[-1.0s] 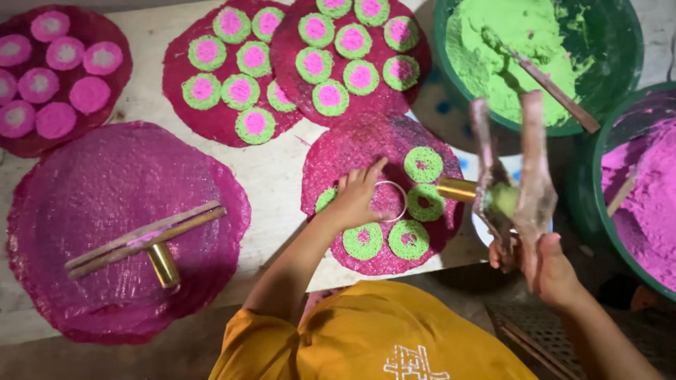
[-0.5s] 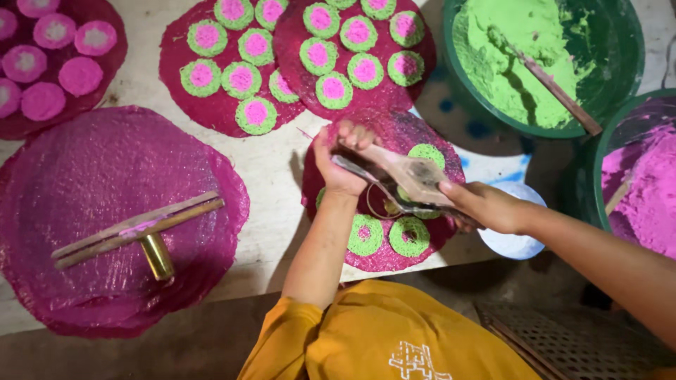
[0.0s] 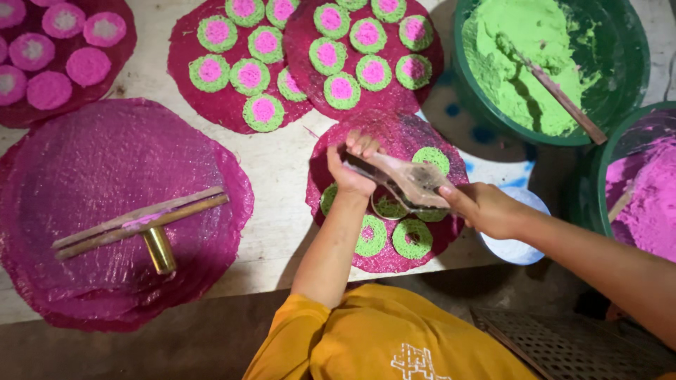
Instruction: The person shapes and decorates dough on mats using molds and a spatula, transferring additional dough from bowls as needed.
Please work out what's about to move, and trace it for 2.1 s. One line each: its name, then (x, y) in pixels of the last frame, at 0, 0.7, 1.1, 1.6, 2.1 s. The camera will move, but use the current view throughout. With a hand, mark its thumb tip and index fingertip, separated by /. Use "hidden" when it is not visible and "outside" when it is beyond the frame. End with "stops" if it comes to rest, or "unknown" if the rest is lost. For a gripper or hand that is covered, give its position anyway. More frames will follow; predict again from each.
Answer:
wooden dough press with brass nozzle and green dough: (407, 182) (414, 179) (501, 159) (542, 165) (451, 159)
small white ring mold: (390, 202) (390, 202) (396, 199) (398, 151) (401, 160)
left hand: (335, 138)/(350, 148) (351, 140)/(367, 146) (396, 224)/(395, 165) (397, 175)/(392, 112) (397, 115)/(407, 100)
right hand: (442, 189)/(456, 216) (461, 186)/(472, 211) (547, 192)/(505, 216) (584, 208)/(520, 217) (500, 174)/(489, 219)

